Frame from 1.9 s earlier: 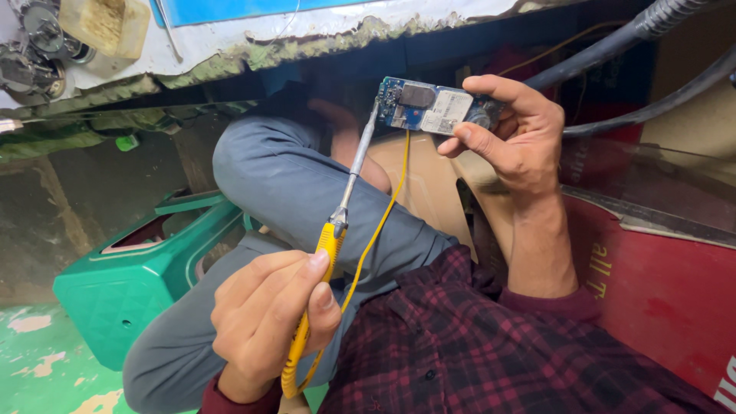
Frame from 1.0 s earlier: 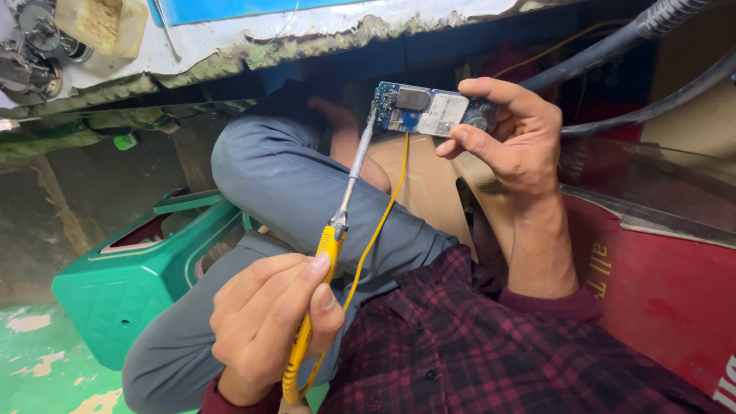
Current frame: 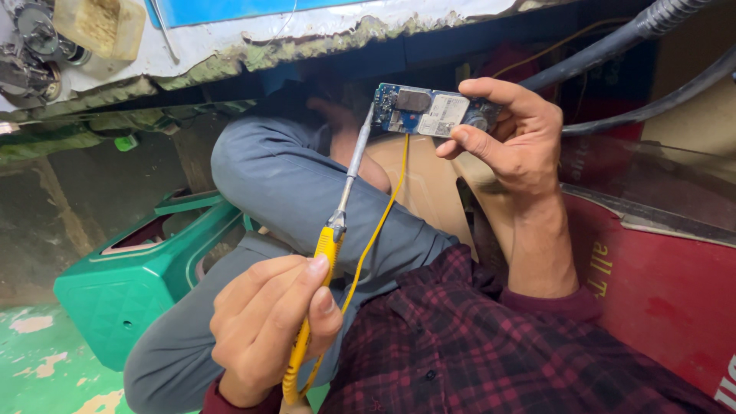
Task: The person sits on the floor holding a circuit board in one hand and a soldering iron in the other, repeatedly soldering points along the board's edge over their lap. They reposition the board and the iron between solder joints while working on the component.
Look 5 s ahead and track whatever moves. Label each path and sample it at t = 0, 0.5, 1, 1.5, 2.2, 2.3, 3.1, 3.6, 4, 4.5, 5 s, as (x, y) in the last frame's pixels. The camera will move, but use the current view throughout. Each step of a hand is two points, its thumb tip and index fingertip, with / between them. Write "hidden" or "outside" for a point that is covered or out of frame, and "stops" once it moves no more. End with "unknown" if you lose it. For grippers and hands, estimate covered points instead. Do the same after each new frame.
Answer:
yellow soldering iron: (328, 245) (327, 246) (323, 250) (323, 248) (324, 248) (324, 246) (210, 184) (217, 184) (214, 180) (209, 193) (207, 186)
left hand: (317, 275)/(317, 259) (315, 275)/(314, 260) (313, 279)/(310, 263) (310, 279)/(311, 262) (310, 277)/(312, 262) (311, 276)/(312, 259) (194, 211)/(191, 189) (191, 209)/(198, 193) (185, 205)/(196, 190) (172, 229)/(183, 207) (166, 185)/(200, 184)

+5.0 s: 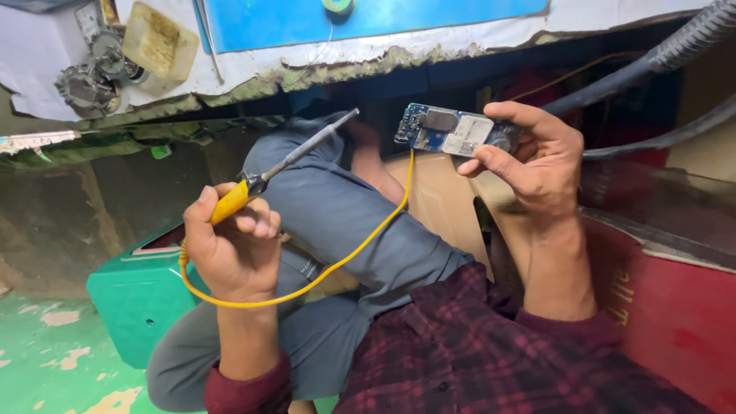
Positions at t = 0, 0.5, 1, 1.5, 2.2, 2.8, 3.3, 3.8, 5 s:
yellow soldering iron: (239, 197) (322, 250) (333, 246) (332, 247) (333, 247) (336, 248) (337, 245) (318, 257) (262, 209)
left hand: (202, 195)/(233, 195) (294, 288)/(293, 262) (318, 277)/(311, 258) (316, 278)/(310, 258) (315, 273)/(312, 255) (320, 275)/(319, 262) (321, 271)/(319, 257) (304, 289)/(300, 266) (237, 199)/(255, 201)

